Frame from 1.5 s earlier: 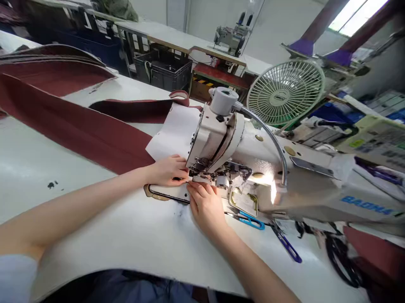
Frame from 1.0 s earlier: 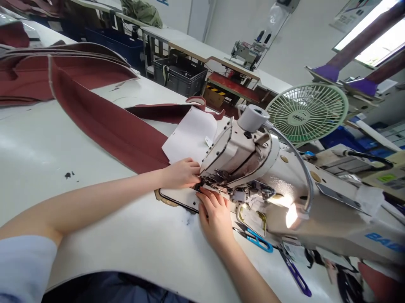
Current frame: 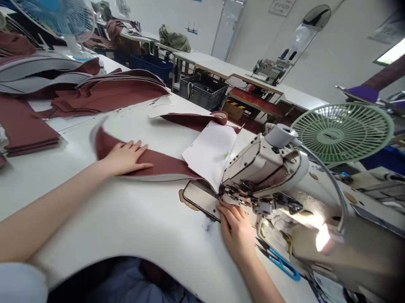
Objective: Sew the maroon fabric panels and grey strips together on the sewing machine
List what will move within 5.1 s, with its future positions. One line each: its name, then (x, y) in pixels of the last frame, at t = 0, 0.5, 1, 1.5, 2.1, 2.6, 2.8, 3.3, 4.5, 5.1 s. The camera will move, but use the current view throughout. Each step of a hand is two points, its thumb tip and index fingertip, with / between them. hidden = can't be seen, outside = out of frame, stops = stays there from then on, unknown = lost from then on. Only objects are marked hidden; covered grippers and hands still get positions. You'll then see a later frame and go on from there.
large maroon fabric assembly with long side strips: (199, 157) (177, 167) (179, 175) (151, 189) (168, 203) (174, 220) (176, 229) (178, 229) (147, 161) (148, 151)
left hand: (151, 166)/(147, 147) (150, 146)/(155, 137) (187, 140)/(182, 138) (140, 182)/(153, 177) (198, 186)/(208, 177) (169, 193)/(175, 171) (170, 205)/(176, 177) (169, 210)/(176, 177) (79, 268)/(110, 223) (133, 217)/(152, 201)
right hand: (223, 214)/(217, 207) (185, 223)/(183, 198) (194, 238)/(187, 215) (206, 244)/(184, 233) (205, 236)/(177, 259) (205, 211)/(210, 224) (213, 222)/(221, 241) (215, 224)/(226, 243) (197, 176)/(202, 161) outside

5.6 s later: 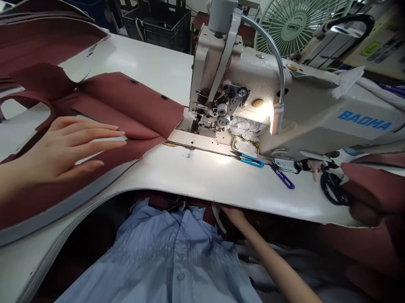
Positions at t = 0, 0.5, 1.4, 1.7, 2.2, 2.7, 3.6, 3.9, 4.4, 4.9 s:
large maroon fabric assembly with long side strips: (114, 111) (114, 111) (114, 111) (114, 111) (114, 111) (124, 121) (125, 123) (124, 123) (129, 124) (129, 121)
notched fabric strip with pale grey backing: hidden (213, 223) (174, 210) (137, 111) (148, 76) (171, 85) (177, 83) (177, 84) (176, 81) (175, 80)
left hand: (103, 160)/(124, 145) (164, 221)/(187, 210) (103, 236)/(111, 241) outside (133, 118)/(153, 121) (179, 127)/(185, 127) (188, 129)/(192, 130) (188, 129)/(192, 132) (192, 127)/(195, 130) (190, 126)/(196, 131)

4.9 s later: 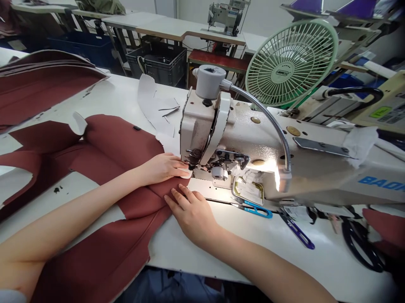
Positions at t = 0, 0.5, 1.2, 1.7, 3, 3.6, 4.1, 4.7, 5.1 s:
large maroon fabric assembly with long side strips: (117, 160) (115, 158) (114, 157) (111, 157) (100, 161) (111, 163) (111, 162) (110, 157) (110, 157)
notched fabric strip with pale grey backing: (165, 125) (165, 126) (166, 124) (161, 130) (138, 140) (153, 132) (147, 132) stops
small white label: hidden hidden hidden hidden hidden hidden (245, 192) (187, 182) (186, 186)
left hand: (181, 171)/(188, 175) (182, 170)/(187, 173) (188, 173)/(187, 176) (184, 171)/(186, 174) (165, 186)/(177, 179) (184, 180)/(183, 179) (183, 180)/(184, 186) (189, 180)/(184, 185) (187, 176)/(180, 184)
right hand: (176, 209)/(167, 196) (178, 208)/(169, 195) (184, 198)/(175, 185) (181, 202)/(176, 187) (178, 206)/(174, 191) (242, 198)/(236, 192) (249, 198)/(246, 198) (190, 185)/(185, 179) (192, 184)/(187, 178)

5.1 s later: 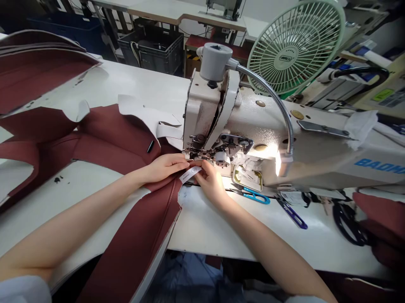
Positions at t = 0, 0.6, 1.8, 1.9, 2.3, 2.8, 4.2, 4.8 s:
large maroon fabric assembly with long side strips: (111, 146) (110, 148) (113, 148) (111, 147) (112, 147) (112, 147) (116, 151) (118, 152)
small white label: (189, 174) (192, 173) (192, 169) (191, 169) (192, 168) (191, 168) (189, 158) (186, 168)
left hand: (190, 163)/(183, 172) (192, 174)/(184, 176) (191, 165)/(185, 171) (191, 166)/(185, 172) (190, 166)/(185, 172) (191, 166)/(185, 172) (184, 162)/(184, 164) (184, 170)/(186, 170)
right hand: (195, 172)/(190, 166) (196, 169)/(195, 178) (193, 169)/(195, 172) (192, 169)/(194, 173) (196, 168)/(197, 171) (195, 168)/(197, 172) (196, 163)/(193, 166) (197, 163)/(195, 167)

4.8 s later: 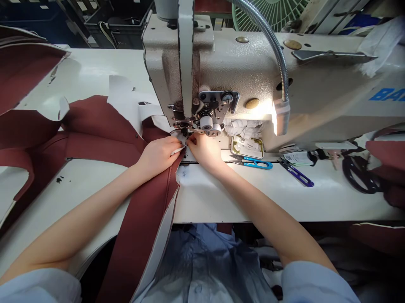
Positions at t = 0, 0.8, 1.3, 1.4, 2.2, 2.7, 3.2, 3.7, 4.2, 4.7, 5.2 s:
large maroon fabric assembly with long side strips: (104, 141) (102, 136) (102, 136) (103, 136) (103, 135) (104, 133) (110, 131) (112, 129) (114, 122) (118, 119) (109, 116)
notched fabric strip with pale grey backing: (130, 105) (128, 101) (129, 101) (129, 101) (126, 101) (121, 103) (105, 164) (108, 182) (118, 162) (121, 153) (120, 136)
left hand: (178, 149)/(182, 150) (178, 142)/(182, 143) (179, 149)/(186, 146) (179, 148)/(186, 145) (179, 146)/(182, 148) (179, 147)/(178, 152) (146, 181)/(154, 160) (173, 165)/(182, 155) (180, 147)/(182, 146) (182, 144)/(182, 148) (181, 141)/(183, 143)
right hand: (192, 141)/(191, 145) (186, 160)/(181, 151) (185, 158)/(185, 152) (185, 158)/(185, 151) (187, 160)/(184, 159) (187, 168)/(185, 170) (193, 169)/(187, 170) (197, 176)/(190, 174) (196, 171)/(190, 160) (188, 163)/(186, 153) (186, 153)/(181, 149)

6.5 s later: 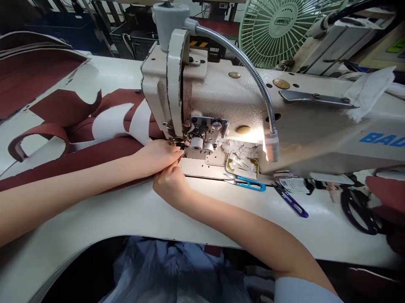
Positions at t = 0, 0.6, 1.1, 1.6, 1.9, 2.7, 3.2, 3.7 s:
large maroon fabric assembly with long side strips: (125, 120) (129, 116) (123, 119) (122, 118) (119, 117) (114, 112) (109, 109) (110, 107)
notched fabric strip with pale grey backing: (114, 125) (113, 124) (103, 143) (103, 144) (103, 144) (114, 155) (117, 151) (134, 143)
left hand: (177, 156)/(174, 159) (174, 156)/(172, 161) (164, 173)/(169, 167) (180, 159)/(176, 167) (174, 160)/(173, 164) (170, 169)/(171, 173) (170, 164)/(173, 166) (171, 169)/(172, 172)
right hand: (164, 174)/(163, 167) (174, 173)/(173, 171) (148, 197)/(145, 187) (150, 191)/(149, 184) (156, 189)/(152, 181) (177, 183)/(174, 183) (179, 180)/(175, 173) (175, 188)/(173, 180)

